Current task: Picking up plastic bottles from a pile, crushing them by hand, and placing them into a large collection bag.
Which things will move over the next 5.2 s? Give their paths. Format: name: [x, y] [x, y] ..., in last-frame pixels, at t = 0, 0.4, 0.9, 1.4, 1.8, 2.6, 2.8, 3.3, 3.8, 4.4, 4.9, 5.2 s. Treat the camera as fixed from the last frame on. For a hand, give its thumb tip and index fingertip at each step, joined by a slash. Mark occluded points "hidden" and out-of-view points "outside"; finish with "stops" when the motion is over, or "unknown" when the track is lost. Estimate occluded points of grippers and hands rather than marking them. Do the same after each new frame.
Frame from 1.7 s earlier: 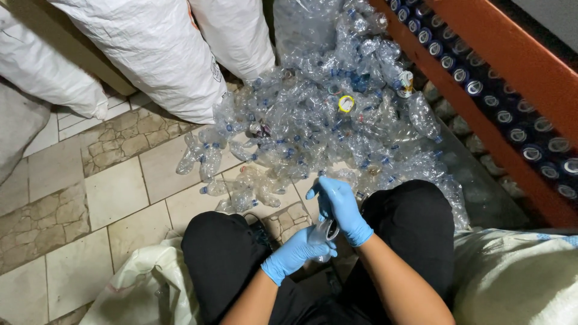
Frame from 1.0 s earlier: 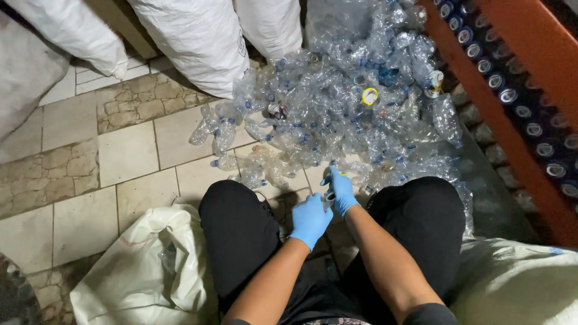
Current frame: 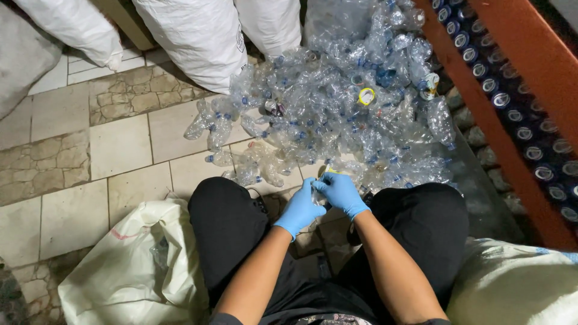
small clear plastic bottle: [319, 194] [320, 200] [317, 185] [319, 194] [306, 188] [317, 195] [319, 195] [304, 182] [126, 239] hidden hidden hidden
left hand: [322, 211]/[317, 188] [322, 217]/[317, 191] [320, 198]/[318, 177] [328, 213]/[326, 181] [317, 198]/[308, 182] [313, 197]/[316, 178] [313, 198]/[315, 186] [304, 192]/[304, 161] [141, 244]/[115, 219] [116, 275]/[105, 259] [156, 257]/[143, 235] [169, 245]/[150, 234]
right hand: [314, 186]/[320, 188] [313, 184]/[322, 190] [332, 197]/[317, 164] [323, 202]/[326, 191] [309, 188]/[321, 190] [315, 189]/[318, 199] [318, 191]/[320, 199] [309, 187]/[312, 185] [301, 192]/[303, 195] [304, 199]/[307, 202] [301, 201]/[304, 201] [303, 205]/[306, 204]

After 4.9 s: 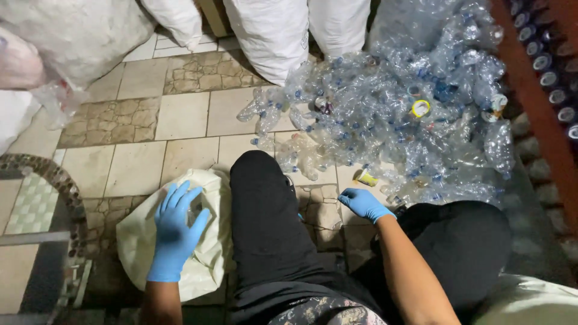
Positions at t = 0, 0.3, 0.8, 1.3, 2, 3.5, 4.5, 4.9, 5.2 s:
pale woven collection sack: [176, 235] [176, 235] [189, 233] [190, 233] [198, 242] [179, 233] stops
clear bottle with brownish base: hidden hidden hidden hidden hidden hidden [421, 182] [411, 152] [383, 125]
left hand: [208, 211]/[202, 189] [218, 205]/[204, 191] [222, 223]/[222, 218] [222, 204]/[212, 206] [176, 265]/[156, 267] [289, 165]/[256, 123] [366, 124]/[356, 98] [369, 128]/[360, 102] [363, 145]/[382, 102]
right hand: [340, 197]/[342, 198] [341, 200]/[345, 201] [344, 206]/[347, 206] [342, 207]/[346, 207] [342, 208]/[346, 209] [343, 207]/[346, 201] [404, 184]/[431, 185] [398, 154]/[406, 157] [385, 130]/[394, 128]

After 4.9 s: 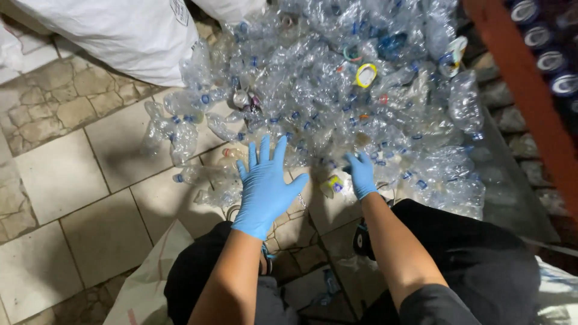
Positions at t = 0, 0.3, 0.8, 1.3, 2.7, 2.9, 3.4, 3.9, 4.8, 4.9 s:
clear bottle with brownish base: [359, 146] [322, 148] [287, 275] [280, 263] [267, 253] [268, 253] [276, 258] [280, 253] [292, 231] [293, 232]
left hand: [307, 178]/[284, 137] [306, 205]/[314, 146] [276, 267]/[281, 258] [272, 243]/[270, 252] [238, 218]/[250, 226] [245, 217]/[255, 225] [267, 239]/[269, 244] [268, 236]/[269, 238] [302, 246]/[287, 216] [302, 247]/[287, 216]
right hand: [346, 154]/[355, 151] [327, 160]/[336, 143] [317, 279]/[313, 266] [288, 288]/[290, 273] [287, 282]/[283, 260] [283, 286]/[287, 264] [291, 261]/[291, 258] [294, 252]/[297, 245] [302, 263]/[296, 243] [300, 265]/[295, 244]

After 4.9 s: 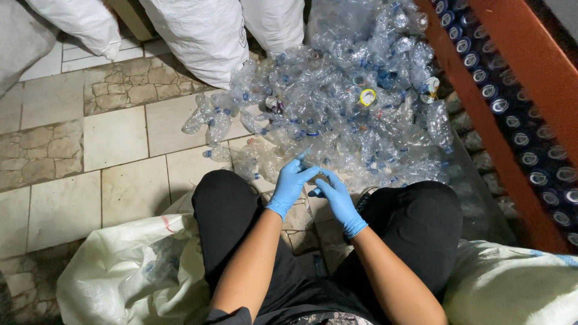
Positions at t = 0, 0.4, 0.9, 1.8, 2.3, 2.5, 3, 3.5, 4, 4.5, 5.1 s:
clear bottle with brownish base: [313, 159] [312, 158] [301, 167] hidden hidden hidden hidden hidden hidden hidden hidden
clear bottle with blue neck ring: hidden hidden hidden hidden hidden hidden [353, 172] [345, 176] [333, 153] [306, 167] [333, 215]
left hand: [319, 170]/[309, 152] [317, 169]/[307, 152] [302, 176]/[303, 157] [291, 160]/[297, 152] [310, 159]/[306, 155] [312, 158]/[314, 151] [315, 160]/[321, 154] [316, 171]/[323, 164] [317, 163]/[321, 155] [308, 177]/[309, 162] [320, 213]/[337, 210]
right hand: [317, 180]/[314, 169] [314, 179]/[313, 168] [302, 207]/[298, 184] [188, 250]/[174, 222] [286, 110]/[282, 93] [332, 104]/[331, 99] [357, 168]/[364, 167] [341, 175]/[352, 174] [334, 159]/[338, 153] [317, 168]/[307, 159] [333, 194]/[326, 172]

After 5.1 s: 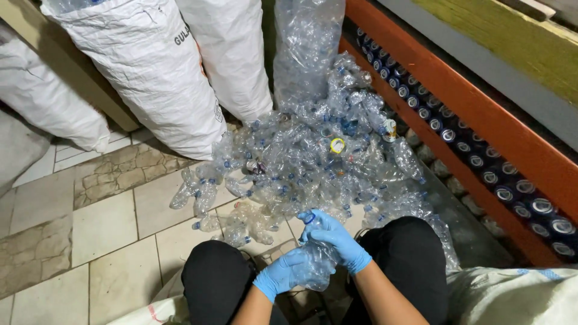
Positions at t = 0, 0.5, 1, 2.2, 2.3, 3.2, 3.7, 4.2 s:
clear bottle with blue neck ring: [317, 255] [308, 243] [310, 237] [314, 240] [313, 241] [256, 264] outside hidden
left hand: [305, 255]/[322, 249] [316, 266]/[318, 262] [314, 260]/[321, 252] [329, 258]/[330, 261] [325, 253]/[330, 264] [257, 277]/[242, 259] outside [202, 264]/[177, 240]
right hand: [312, 234]/[303, 214] [302, 242]/[299, 221] [303, 240]/[304, 219] [299, 215]/[306, 225] [299, 215]/[305, 226] [316, 198]/[308, 201] [314, 203]/[305, 206] [304, 203]/[302, 206]

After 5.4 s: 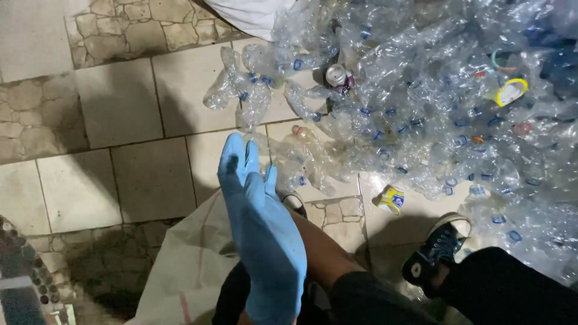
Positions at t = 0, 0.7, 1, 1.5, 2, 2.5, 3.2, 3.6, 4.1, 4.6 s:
crinkled clear bottle with blue neck ring: hidden hidden [376, 149] [451, 208] [493, 285] [470, 288] outside [474, 298] outside [505, 313]
left hand: [275, 173]/[245, 127] [290, 178]/[258, 127] [298, 181]/[262, 141] [457, 300]/[429, 230] outside/[501, 295] [464, 289]/[445, 250] [502, 313]/[502, 294] outside/[507, 287] outside [486, 324]/[477, 322]
right hand: [252, 191]/[246, 170] [361, 153]/[346, 147] [401, 158]/[391, 162] [485, 208]/[494, 199] [541, 285]/[553, 282] outside outside/[535, 280] outside outside [510, 286]/[541, 286]

